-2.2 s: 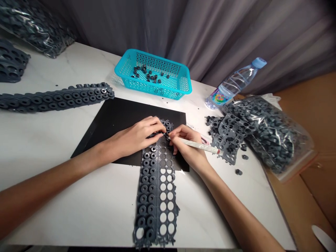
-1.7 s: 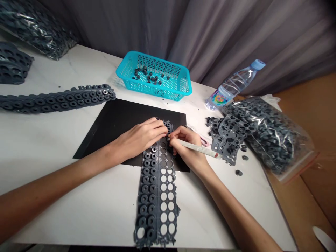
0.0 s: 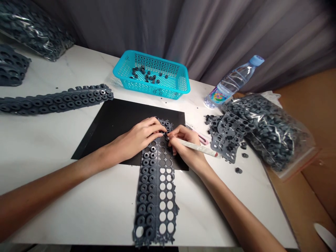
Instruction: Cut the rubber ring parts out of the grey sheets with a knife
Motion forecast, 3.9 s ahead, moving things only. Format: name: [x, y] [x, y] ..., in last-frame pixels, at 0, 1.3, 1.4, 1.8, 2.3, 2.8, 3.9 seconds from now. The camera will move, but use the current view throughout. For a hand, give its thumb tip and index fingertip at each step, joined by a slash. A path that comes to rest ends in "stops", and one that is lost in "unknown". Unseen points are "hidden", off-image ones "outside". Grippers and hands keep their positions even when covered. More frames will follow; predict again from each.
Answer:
white craft knife: [194, 146] [200, 146] [199, 145] [199, 145] [199, 141] [198, 140] [201, 139]
left hand: [162, 133]/[167, 133] [160, 123]/[166, 120] [160, 125]/[167, 124] [164, 131]/[169, 129] [165, 129]/[169, 127] [166, 124]/[166, 123] [168, 127]/[170, 125]
right hand: [170, 138]/[171, 138] [176, 131]/[176, 133] [174, 131]/[176, 134] [176, 129]/[176, 132] [177, 132]/[178, 130] [177, 131]/[177, 130] [180, 132]/[179, 129]

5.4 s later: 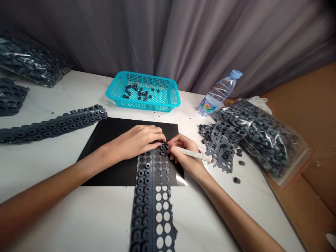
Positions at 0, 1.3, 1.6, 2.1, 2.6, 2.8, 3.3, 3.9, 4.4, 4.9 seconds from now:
white craft knife: [191, 153] [194, 155] [196, 154] [202, 152] [192, 146] [192, 147] [192, 147] [191, 148] [191, 147] [190, 150]
left hand: [163, 144]/[165, 143] [157, 116]/[159, 116] [161, 134]/[166, 132] [167, 141]/[171, 138] [165, 137]/[167, 136] [165, 137]/[169, 135] [166, 138]/[168, 137] [165, 137]/[168, 137] [166, 137]/[168, 137] [164, 139]/[166, 139]
right hand: [170, 148]/[170, 146] [172, 145]/[173, 146] [175, 140]/[175, 143] [183, 135]/[183, 139] [171, 140]/[171, 139] [171, 140]/[170, 140] [171, 141]/[170, 140] [171, 142]/[170, 141] [171, 141]/[170, 140] [170, 142]/[171, 143]

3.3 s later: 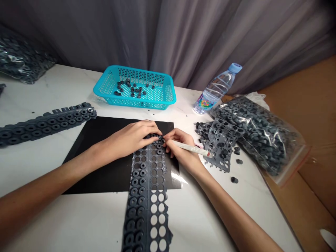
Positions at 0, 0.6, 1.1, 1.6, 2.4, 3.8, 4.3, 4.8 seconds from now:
white craft knife: [188, 147] [187, 148] [187, 147] [186, 150] [196, 150] [189, 166] [188, 168] [183, 177]
partly cut grey rubber ring sheet: [148, 197] [148, 198] [148, 197] [148, 199] [151, 187] [151, 189] [151, 192] [151, 192]
left hand: [160, 138]/[163, 136] [160, 137]/[163, 136] [160, 137]/[163, 137] [158, 139]/[160, 139] [160, 131]/[162, 131] [162, 142]/[162, 139] [161, 143]/[160, 141] [161, 145]/[160, 143]
right hand: [166, 141]/[165, 139] [166, 142]/[165, 141] [166, 141]/[165, 140] [165, 142]/[166, 144] [175, 128]/[171, 132] [171, 138]/[170, 131] [167, 141]/[170, 133] [170, 144]/[172, 149]

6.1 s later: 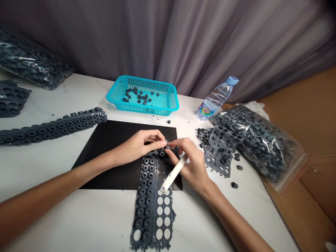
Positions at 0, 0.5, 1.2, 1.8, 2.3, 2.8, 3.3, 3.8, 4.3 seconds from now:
white craft knife: [176, 172] [176, 175] [183, 158] [169, 164] [177, 163] [168, 133] [200, 137] [202, 136] [198, 144]
left hand: [169, 144]/[167, 147] [169, 141]/[166, 146] [168, 147]/[164, 143] [162, 130]/[157, 131] [158, 152]/[157, 144] [159, 155]/[155, 145] [159, 144]/[163, 142] stops
right hand: [168, 151]/[168, 148] [172, 151]/[169, 150] [176, 140]/[175, 141] [165, 152]/[168, 144] [170, 156]/[171, 150] [170, 125]/[170, 117] [206, 133]/[204, 132] [206, 130]/[207, 132] [175, 134]/[175, 140]

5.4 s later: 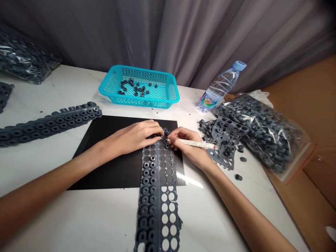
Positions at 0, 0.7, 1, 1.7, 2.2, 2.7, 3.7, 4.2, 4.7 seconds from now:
left hand: [161, 138]/[164, 137] [161, 138]/[164, 138] [161, 138]/[164, 138] [162, 138]/[164, 138] [162, 138]/[164, 138] [162, 139]/[163, 139] [159, 124]/[162, 123] [164, 135]/[167, 132] [162, 132]/[166, 132]

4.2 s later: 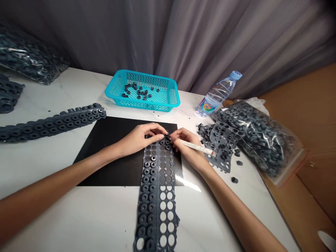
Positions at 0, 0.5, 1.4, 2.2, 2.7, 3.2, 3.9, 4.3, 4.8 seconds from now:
white craft knife: [193, 146] [190, 145] [189, 144] [185, 147] [188, 145] [192, 146] [188, 146] [238, 131] [234, 129]
left hand: [165, 137]/[167, 135] [163, 135]/[166, 134] [162, 135]/[166, 134] [158, 116]/[155, 119] [162, 128]/[162, 127] [165, 133]/[166, 131] [165, 144]/[168, 144] [200, 136]/[199, 135] [201, 135]/[207, 136]
right hand: [172, 139]/[171, 138] [170, 138]/[170, 137] [170, 139]/[170, 138] [167, 139]/[168, 142] [171, 139]/[169, 139] [173, 134]/[171, 136] [191, 130]/[186, 133] [240, 119]/[233, 128] [238, 120]/[230, 128]

